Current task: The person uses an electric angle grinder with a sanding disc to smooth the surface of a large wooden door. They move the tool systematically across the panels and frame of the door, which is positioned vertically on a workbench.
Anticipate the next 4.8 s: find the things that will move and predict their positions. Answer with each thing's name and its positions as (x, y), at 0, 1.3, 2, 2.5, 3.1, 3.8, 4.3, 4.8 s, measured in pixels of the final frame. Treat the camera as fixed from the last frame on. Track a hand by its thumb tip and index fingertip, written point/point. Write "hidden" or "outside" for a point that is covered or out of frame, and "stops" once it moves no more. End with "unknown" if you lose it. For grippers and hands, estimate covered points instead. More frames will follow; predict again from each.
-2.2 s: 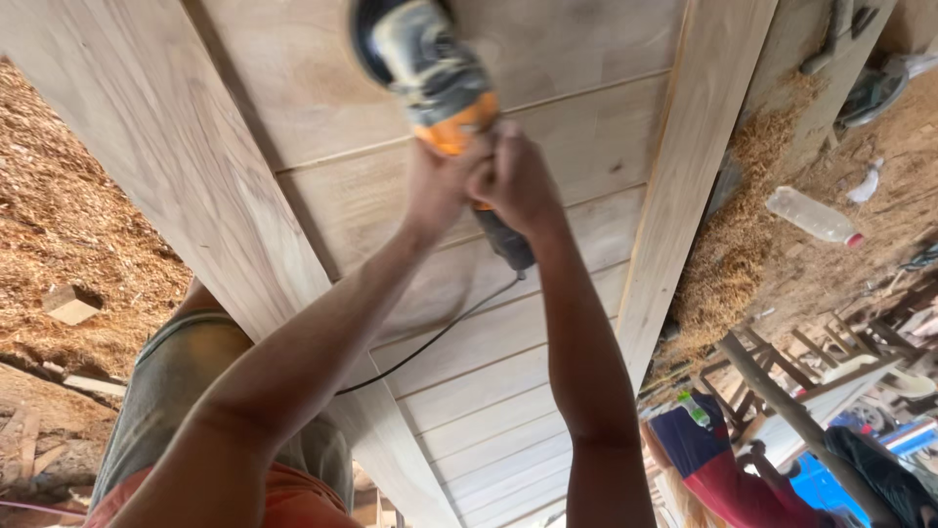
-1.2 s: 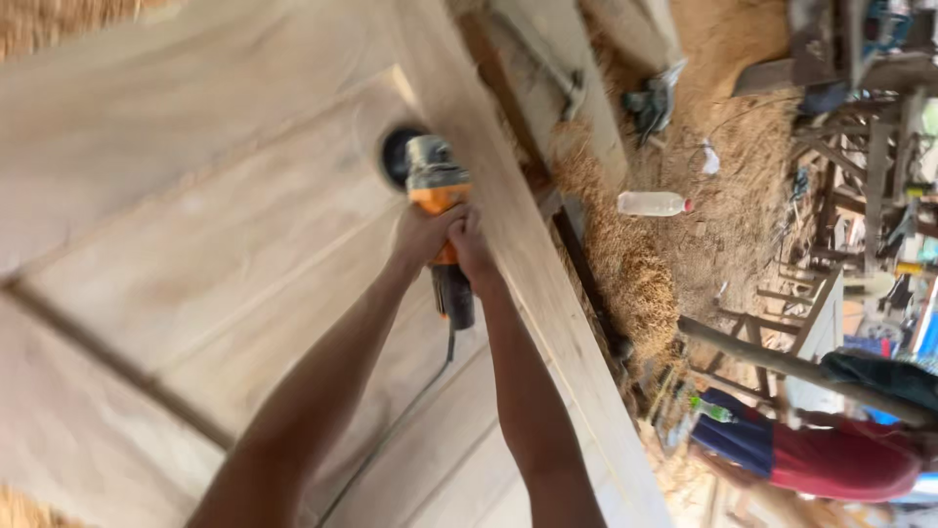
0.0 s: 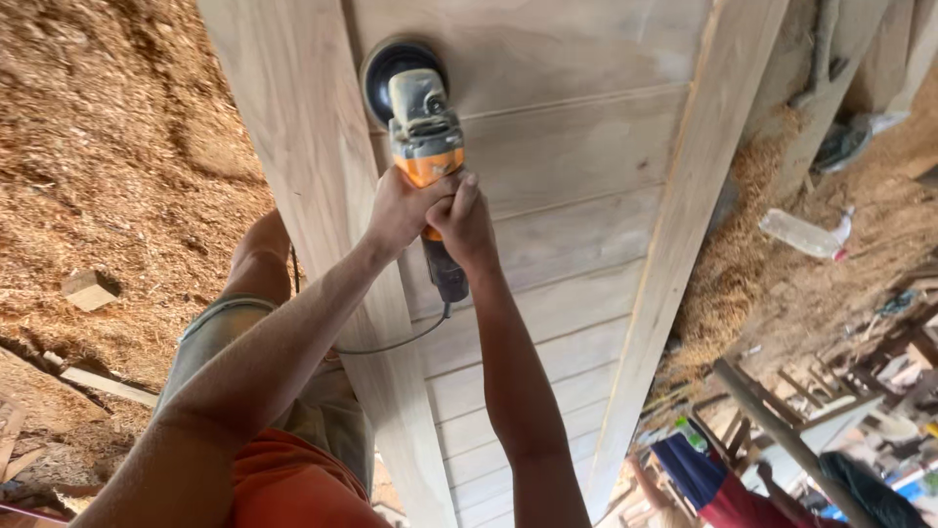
orange and black angle grinder: (429, 170) (693, 129) (455, 181) (620, 186) (485, 264) (645, 224) (610, 258) (429, 306)
right hand: (444, 194)/(450, 184) (728, 107)/(737, 91) (459, 209)/(476, 194) (625, 208)/(625, 188) (495, 287)/(504, 272) (650, 244)/(652, 226) (615, 275)/(628, 253) (442, 333)/(452, 311)

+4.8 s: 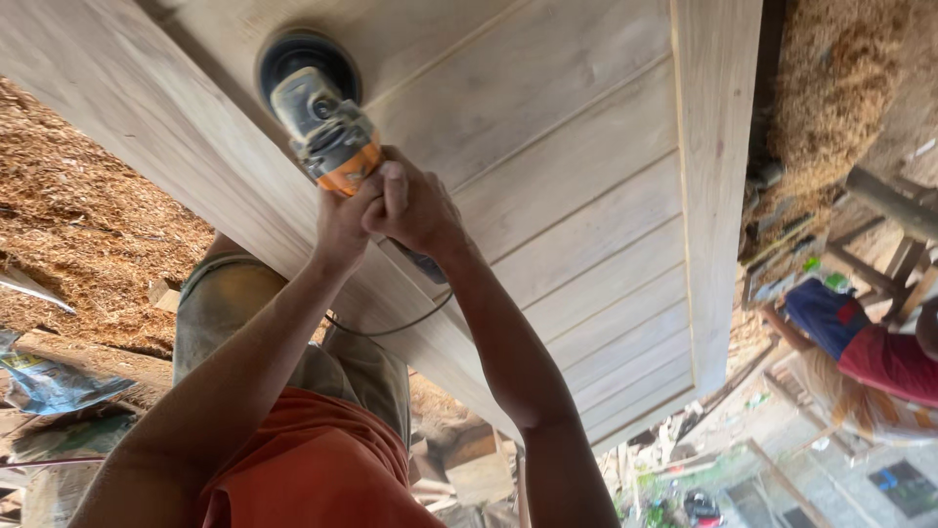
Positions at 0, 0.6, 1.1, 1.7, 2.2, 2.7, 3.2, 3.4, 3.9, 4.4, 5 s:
orange and black angle grinder: (352, 172) (569, 108) (633, 98) (398, 142) (498, 164) (648, 101) (422, 180) (521, 76) (681, 40) (551, 96) (443, 195)
left hand: (382, 180)/(383, 166) (610, 125)/(600, 121) (663, 125)/(636, 120) (425, 152)/(425, 139) (526, 174)/(525, 163) (678, 134)/(657, 126) (460, 181)/(461, 166) (558, 91)/(559, 85) (715, 4)/(693, 3) (590, 112)/(579, 108) (490, 199)/(486, 187)
right hand: (378, 198)/(383, 171) (579, 130)/(581, 119) (645, 120)/(645, 100) (413, 171)/(428, 142) (512, 183)/(523, 168) (655, 136)/(671, 117) (451, 197)/(458, 179) (535, 99)/(539, 87) (715, 12)/outside (564, 119)/(574, 89) (473, 214)/(479, 190)

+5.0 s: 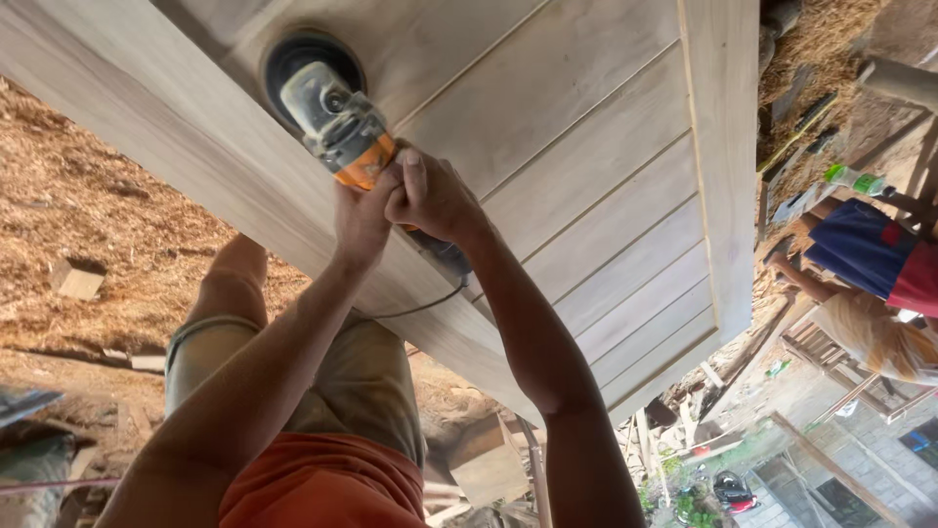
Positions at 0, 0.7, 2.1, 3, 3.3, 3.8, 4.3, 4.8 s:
orange and black angle grinder: (366, 166) (586, 39) (436, 154) (619, 92) (540, 137) (376, 206) (396, 267) (566, 167)
left hand: (410, 165)/(409, 154) outside (466, 165)/(464, 157) (648, 54)/(637, 54) (576, 150)/(565, 144) (395, 219)/(398, 212) (417, 276)/(416, 261) (597, 188)/(589, 178)
right hand: (404, 187)/(409, 161) outside (461, 174)/(469, 158) (647, 50)/(649, 33) (557, 152)/(562, 130) (402, 219)/(411, 210) (431, 276)/(436, 268) (587, 175)/(587, 155)

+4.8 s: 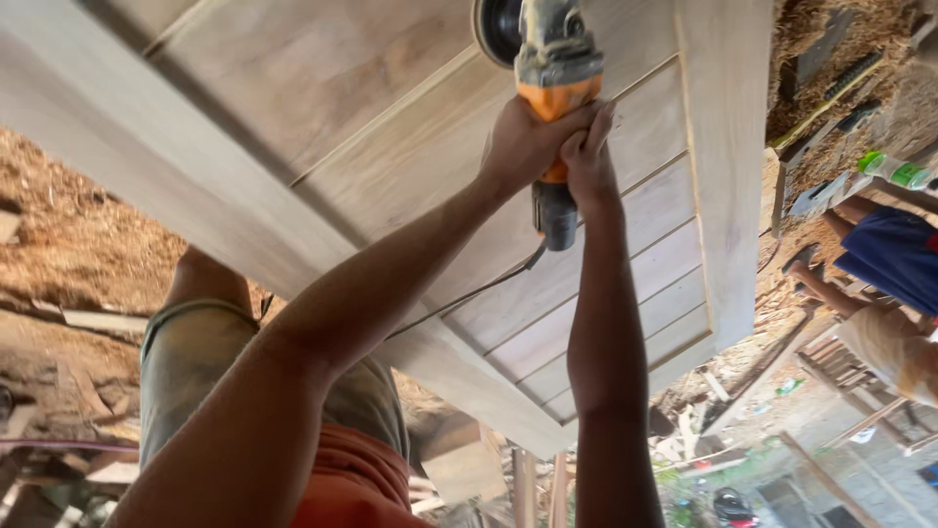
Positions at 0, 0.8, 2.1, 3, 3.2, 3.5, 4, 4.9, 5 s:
orange and black angle grinder: (558, 100) (550, 125) (528, 127) (333, 195) (327, 224) (348, 220) (345, 163) (592, 43) (612, 17)
left hand: (590, 113)/(582, 107) (580, 147)/(566, 140) (549, 148)/(542, 144) (367, 200)/(373, 192) (355, 228)/(357, 210) (363, 229)/(367, 221) (357, 181)/(366, 171) (619, 62)/(613, 68) (640, 33)/(631, 43)
right hand: (582, 114)/(584, 96) (566, 149)/(581, 122) (552, 141)/(560, 120) (370, 217)/(372, 190) (356, 237)/(359, 214) (374, 228)/(384, 228) (369, 182)/(380, 172) (613, 60)/(604, 49) (631, 37)/(630, 24)

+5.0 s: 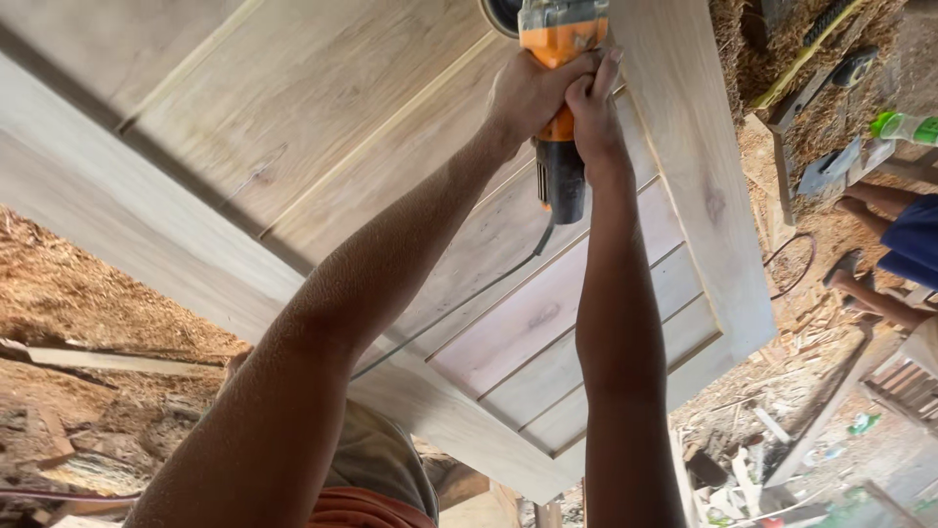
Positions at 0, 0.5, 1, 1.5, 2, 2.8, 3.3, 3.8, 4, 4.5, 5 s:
orange and black angle grinder: (563, 48) (516, 30) (550, 83) (304, 212) (433, 126) (527, 117) (549, 180) (400, 212) (363, 210) (394, 235) (511, 142)
left hand: (589, 64)/(584, 73) outside (584, 96)/(570, 109) (349, 207)/(357, 215) (451, 150)/(453, 157) (565, 131)/(554, 138) (570, 207)/(553, 196) (416, 236)/(414, 233) (383, 231)/(391, 228) (419, 256)/(421, 249) (537, 148)/(532, 149)
right hand: (585, 66)/(587, 51) outside (531, 157)/(553, 104) (349, 253)/(355, 199) (432, 190)/(447, 132) (522, 175)/(538, 136) (512, 232)/(541, 201) (408, 260)/(416, 225) (386, 263)/(392, 219) (409, 287)/(420, 240) (496, 182)/(515, 147)

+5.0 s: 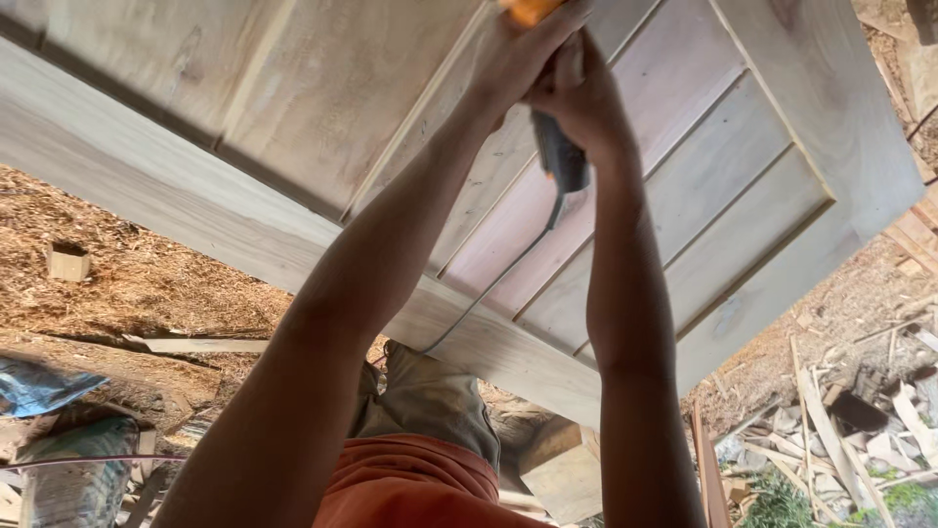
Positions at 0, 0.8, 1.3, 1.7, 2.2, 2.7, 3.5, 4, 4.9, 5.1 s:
orange and black angle grinder: (536, 21) (464, 103) (454, 97) (450, 45) outside outside outside outside (415, 205) (368, 270)
left hand: (567, 14)/(562, 28) (494, 118)/(494, 129) (490, 105)/(492, 114) (487, 53)/(479, 54) outside (607, 6)/(596, 22) outside/(555, 19) outside (441, 210)/(448, 210) (392, 268)/(398, 260)
right hand: (526, 73)/(542, 29) (477, 160)/(485, 126) (473, 167)/(485, 102) (469, 109)/(476, 54) outside (563, 83)/(580, 22) (526, 80)/(544, 12) outside (442, 253)/(435, 195) (398, 304)/(392, 249)

